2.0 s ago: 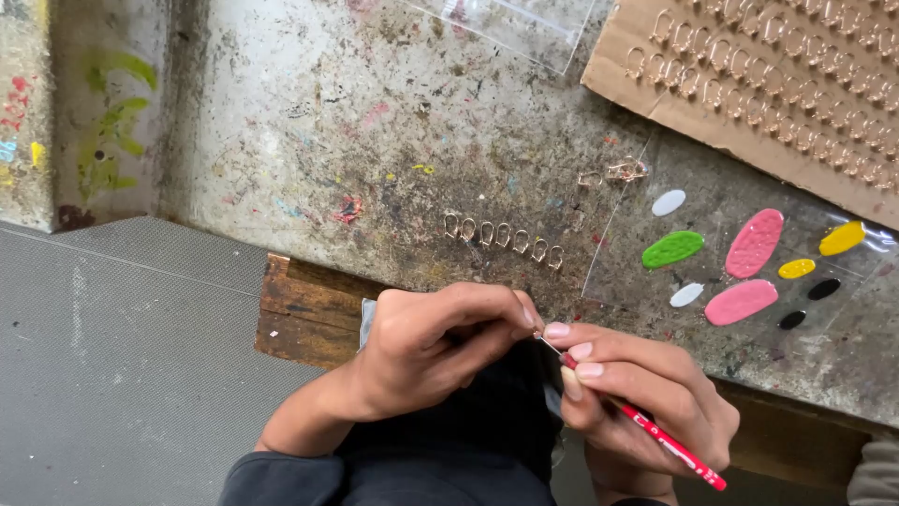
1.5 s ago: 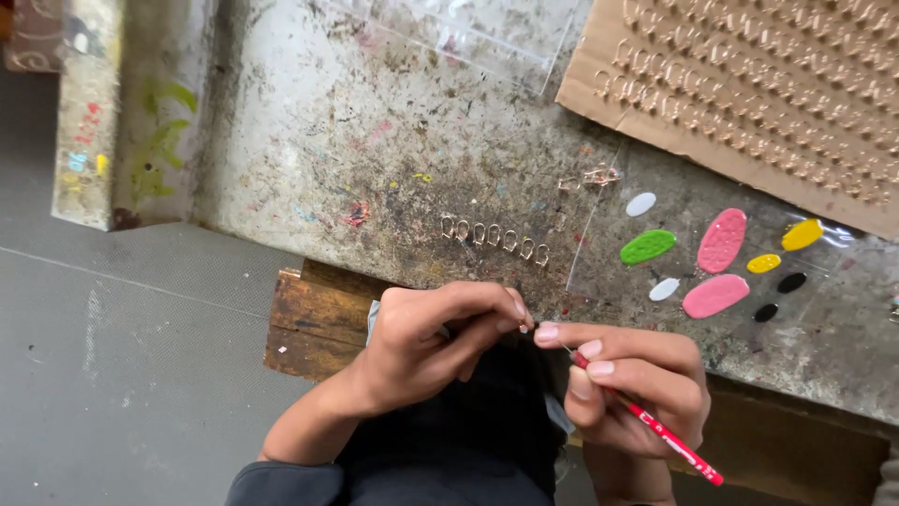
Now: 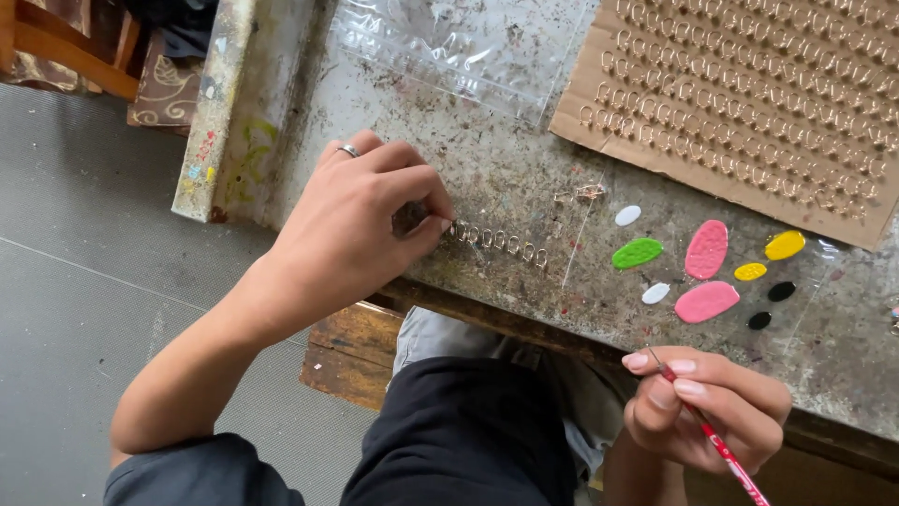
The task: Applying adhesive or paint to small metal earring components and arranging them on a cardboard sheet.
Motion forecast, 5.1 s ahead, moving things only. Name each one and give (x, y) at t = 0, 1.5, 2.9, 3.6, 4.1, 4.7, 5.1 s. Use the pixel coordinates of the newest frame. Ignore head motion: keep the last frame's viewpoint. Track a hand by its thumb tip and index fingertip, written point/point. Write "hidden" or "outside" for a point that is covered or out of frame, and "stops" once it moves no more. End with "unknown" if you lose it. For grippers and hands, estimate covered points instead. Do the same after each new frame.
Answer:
red fine-tip applicator pen: (712, 436) (704, 432) (720, 310) (732, 317) (612, 370) (604, 369) (602, 366)
small gold earring clip: (563, 198) (563, 198) (530, 336) (530, 320) stops
left hand: (444, 221)/(437, 220) (453, 213)/(448, 212) (516, 333)/(519, 331) (511, 312)/(512, 304) (514, 312)/(513, 299) stops
right hand: (670, 384)/(695, 392) (660, 383)/(686, 388) (664, 269)/(679, 275) (661, 275)/(683, 275) (554, 342)/(574, 340) (552, 330)/(569, 336) (552, 330)/(569, 336)

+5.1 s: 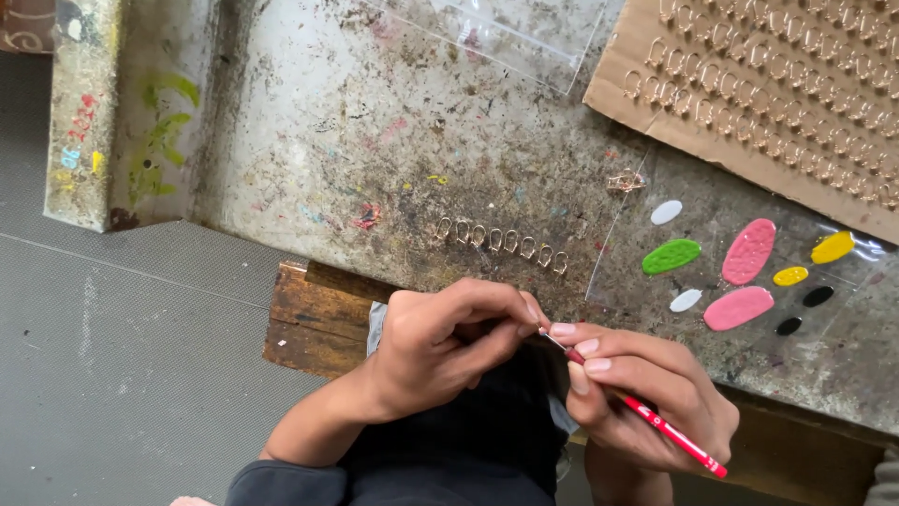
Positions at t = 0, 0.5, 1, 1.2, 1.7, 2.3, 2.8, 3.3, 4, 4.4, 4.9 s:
red fine-tip applicator pen: (641, 409) (637, 409) (634, 409) (634, 408) (634, 408) (633, 409) (637, 413) (710, 473) (724, 467) (714, 461) (711, 460)
small gold earring clip: (542, 332) (541, 331) (541, 332) (542, 332) (541, 332) (540, 332) (538, 333) (522, 353) (430, 228) hidden hidden
left hand: (524, 327)/(525, 313) (519, 327)/(524, 313) (520, 329)/(525, 314) (520, 329)/(525, 314) (519, 328)/(525, 313) (519, 328)/(524, 313) (518, 330)/(524, 315) (505, 345)/(518, 343) (425, 210)/(425, 216) (549, 208)/(553, 189) (602, 177)/(654, 183)
right hand: (578, 361)/(597, 367) (576, 367)/(591, 368) (573, 371)/(591, 370) (572, 364)/(592, 369) (575, 363)/(595, 369) (572, 371)/(594, 371) (577, 377)/(596, 373) (646, 421)/(682, 427) (672, 410)/(693, 417) (664, 407)/(682, 412) (662, 410)/(679, 414)

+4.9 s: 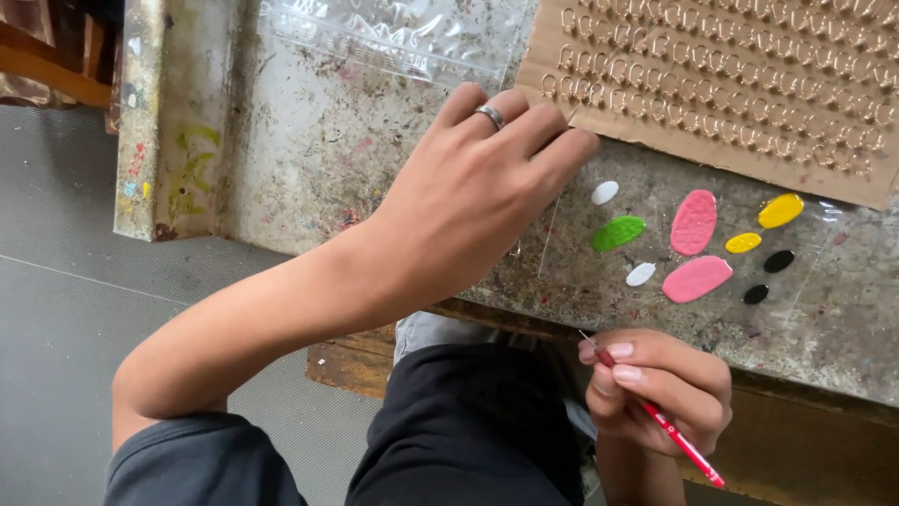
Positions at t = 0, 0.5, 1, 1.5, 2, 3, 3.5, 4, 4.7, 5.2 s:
red fine-tip applicator pen: (656, 415) (656, 415) (653, 414) (649, 413) (647, 413) (662, 406) (725, 334) (684, 235) (598, 374) (571, 364)
small gold earring clip: hidden hidden hidden hidden hidden (506, 300) (506, 329) (505, 319) (505, 308) (506, 308)
left hand: (519, 161)/(560, 161) (509, 163)/(518, 167) (503, 167)/(514, 173) (511, 177)/(518, 173) (497, 175)/(504, 182) (481, 289)/(494, 293) (481, 326)/(487, 327) (484, 313)/(481, 311) (475, 301)/(476, 291) (476, 300)/(477, 285)
right hand: (609, 371)/(627, 374) (605, 371)/(626, 374) (604, 370)/(622, 375) (597, 371)/(619, 376) (596, 371)/(618, 376) (622, 359)/(664, 382) (687, 286)/(701, 283) (622, 202)/(642, 204) (537, 336)/(561, 341) (519, 333)/(540, 330)

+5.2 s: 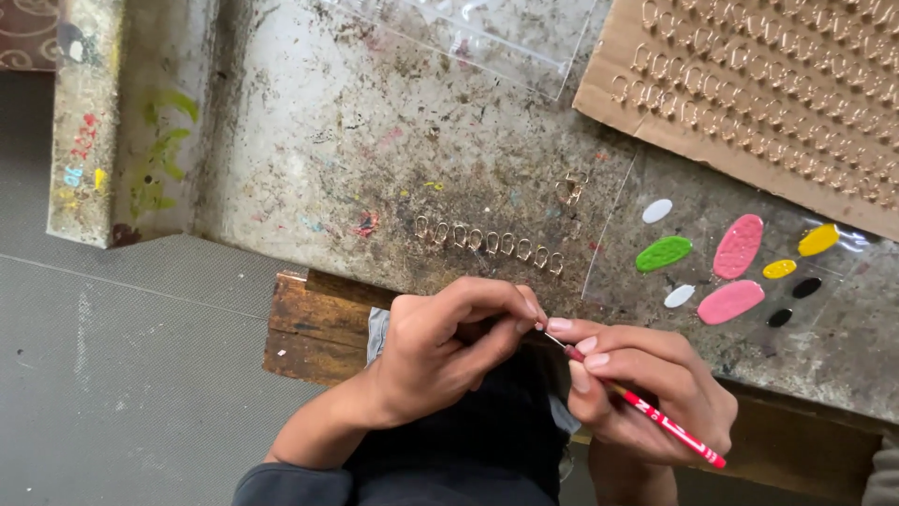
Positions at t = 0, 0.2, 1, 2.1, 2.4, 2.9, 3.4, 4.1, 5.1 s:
red fine-tip applicator pen: (639, 403) (635, 401) (630, 399) (622, 398) (623, 397) (625, 398) (625, 398) (626, 398) (662, 415)
small gold earring clip: (538, 326) (538, 326) (536, 325) (535, 325) (535, 326) (534, 325) (534, 326) (535, 326) (537, 351)
left hand: (521, 324)/(524, 307) (522, 324)/(524, 307) (519, 323)/(522, 308) (520, 323)/(522, 310) (518, 324)/(521, 309) (517, 324)/(522, 309) (519, 324)/(522, 309) (518, 322)/(523, 308) (519, 344)/(534, 338)
right hand: (577, 366)/(597, 362) (576, 362)/(593, 360) (574, 359)/(591, 359) (567, 365)/(583, 364) (566, 363)/(585, 361) (568, 362)/(587, 360) (565, 362)/(588, 365) (567, 366)/(589, 367) (610, 360)/(638, 370)

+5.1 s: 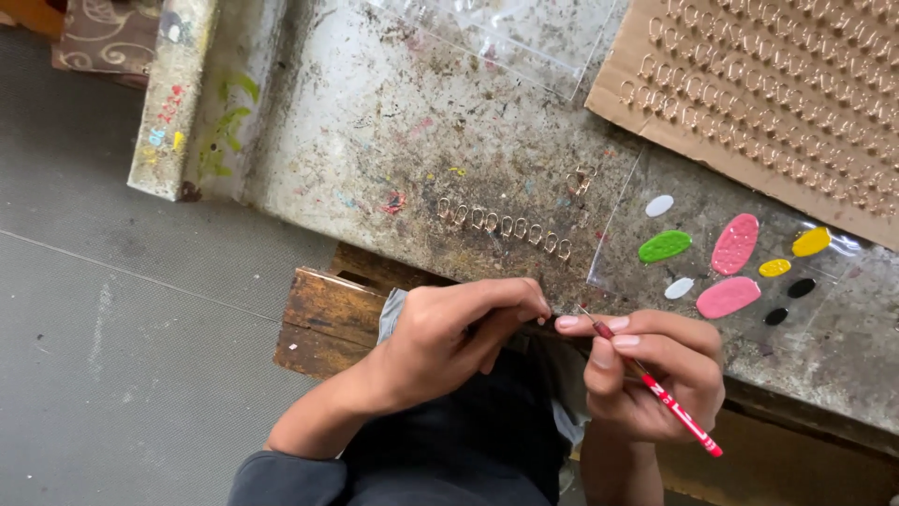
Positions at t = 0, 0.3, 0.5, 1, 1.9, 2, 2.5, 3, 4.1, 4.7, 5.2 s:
red fine-tip applicator pen: (655, 385) (655, 388) (658, 390) (656, 393) (653, 398) (655, 398) (651, 398) (651, 399) (647, 401) (673, 408) (790, 284)
small gold earring clip: (541, 320) (457, 260) (427, 207) (433, 210) hidden hidden hidden hidden hidden hidden (435, 207)
small gold earring clip: (582, 180) (582, 180) (582, 180) (582, 180) hidden hidden hidden hidden (593, 170) (566, 262) (524, 356)
left hand: (525, 313)/(539, 309) (451, 254)/(456, 253) (420, 195)/(429, 204) (435, 190)/(440, 198) (555, 184)/(564, 195) (555, 182)/(570, 190) (559, 181)/(586, 180) (559, 152)/(590, 153) (613, 193)/(605, 154) (573, 247)/(576, 262) (532, 348)/(531, 350)
right hand: (608, 335)/(634, 344) (611, 337)/(631, 347) (610, 342)/(632, 349) (606, 342)/(628, 353) (602, 348)/(625, 356) (602, 348)/(622, 358) (599, 347)/(623, 357) (600, 351)/(621, 357) (598, 353)/(617, 358) (620, 356)/(638, 368) (732, 239)/(766, 244)

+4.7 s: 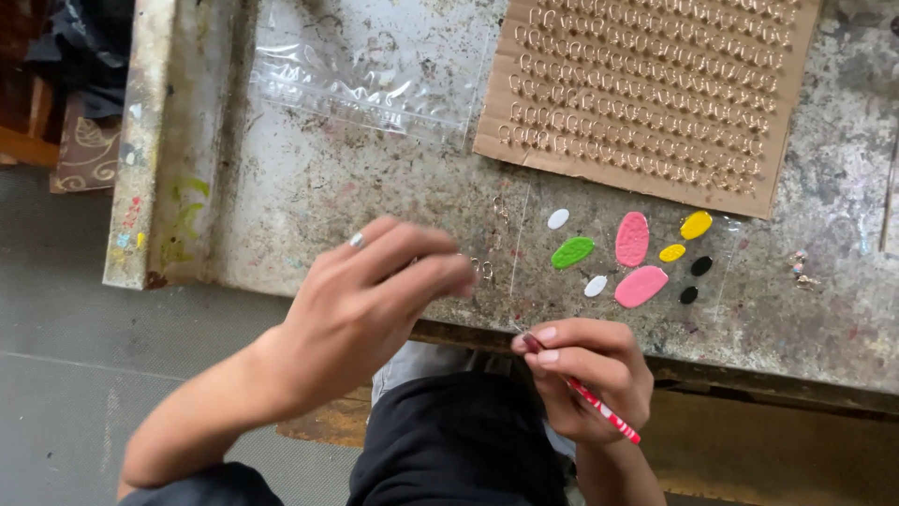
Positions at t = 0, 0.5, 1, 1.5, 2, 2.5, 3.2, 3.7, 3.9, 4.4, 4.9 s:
red fine-tip applicator pen: (583, 392) (655, 266) (633, 245) (639, 251) (548, 370) (534, 370) stops
small gold earring clip: (473, 281) (462, 369) (480, 358) (466, 347) (460, 325) stops
left hand: (450, 267)/(461, 280) (454, 360)/(456, 363) (475, 368)/(460, 352) (454, 345)/(451, 338) (447, 325)/(445, 313) stops
right hand: (535, 354)/(548, 362) (607, 238)/(628, 237) (582, 228)/(605, 219) (590, 229)/(608, 225) (497, 343)/(511, 345) (489, 345)/(506, 343) stops

